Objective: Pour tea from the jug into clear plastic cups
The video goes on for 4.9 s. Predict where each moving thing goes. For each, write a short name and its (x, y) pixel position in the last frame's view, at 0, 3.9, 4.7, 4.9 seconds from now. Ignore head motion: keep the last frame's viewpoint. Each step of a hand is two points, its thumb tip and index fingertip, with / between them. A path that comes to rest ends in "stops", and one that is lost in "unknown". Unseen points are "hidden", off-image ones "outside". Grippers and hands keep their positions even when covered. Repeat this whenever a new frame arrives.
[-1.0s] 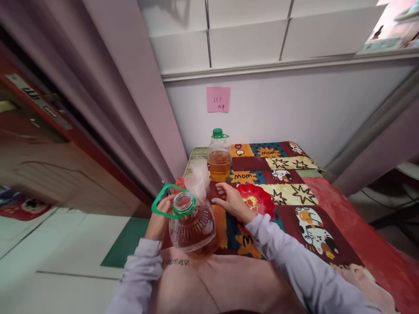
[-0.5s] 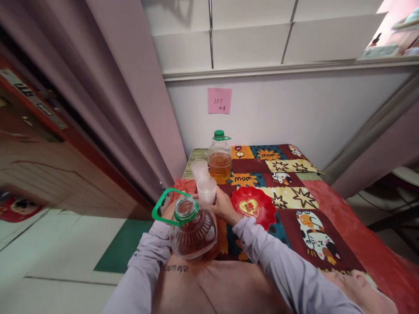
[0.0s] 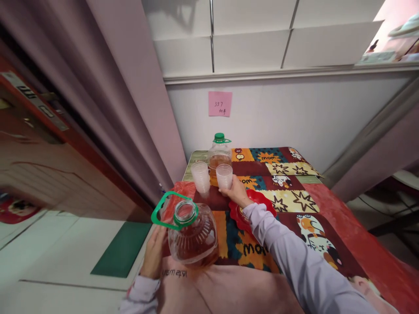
left hand: (167, 222)/(171, 220) (177, 249)/(170, 249) (242, 244)/(236, 219) (242, 244)/(239, 221)
right hand: (219, 189)/(226, 179) (270, 215)/(272, 212) stops

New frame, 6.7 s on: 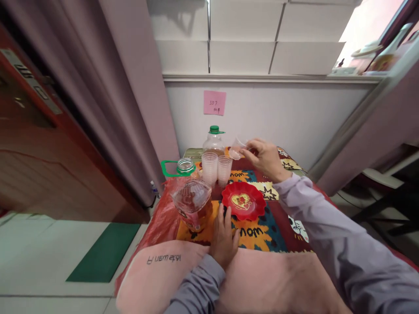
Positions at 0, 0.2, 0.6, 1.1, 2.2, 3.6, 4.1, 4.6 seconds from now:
single clear plastic cup: (237, 149) (247, 181) (246, 197) stops
left hand: (233, 230)/(230, 209) (234, 229)/(231, 208) (233, 228)/(230, 207) (232, 227)/(229, 207) (231, 228)/(228, 207) (179, 226)/(178, 221) (249, 170)/(252, 198) (241, 152)/(246, 184)
right hand: (240, 151)/(243, 154) (249, 184)/(251, 189) (245, 197)/(244, 188) (242, 201)/(246, 187) (261, 195)/(262, 190) (259, 198)/(261, 187) (280, 168)/(263, 198) (291, 152)/(267, 182)

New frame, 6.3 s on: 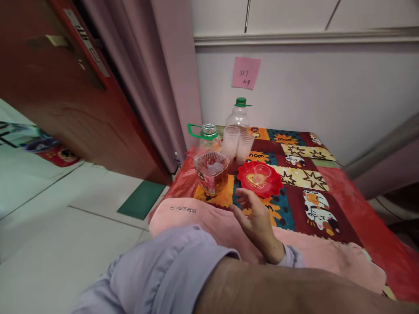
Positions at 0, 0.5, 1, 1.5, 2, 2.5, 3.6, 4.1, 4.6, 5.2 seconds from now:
right hand: (232, 208)/(231, 198) (195, 179)/(227, 153) (198, 176)/(227, 156) (204, 180)/(234, 157) (204, 181)/(237, 155) (207, 171)/(223, 144) (221, 163)/(219, 155) (228, 163)/(224, 157) (230, 164)/(228, 157) (234, 165)/(232, 158)

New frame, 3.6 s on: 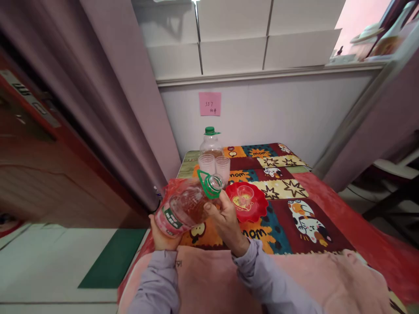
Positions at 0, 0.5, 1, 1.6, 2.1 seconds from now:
open tea jug with pink label and green handle: (187, 206) (191, 204) (194, 203) stops
left hand: (151, 213)/(170, 201) (151, 214)/(169, 203) (146, 215)/(167, 204) (141, 216)/(166, 202) (146, 212)/(167, 202)
right hand: (204, 201)/(202, 190) (212, 196)/(208, 190) (216, 196)/(213, 187) (221, 195)/(218, 186) (226, 194)/(221, 184)

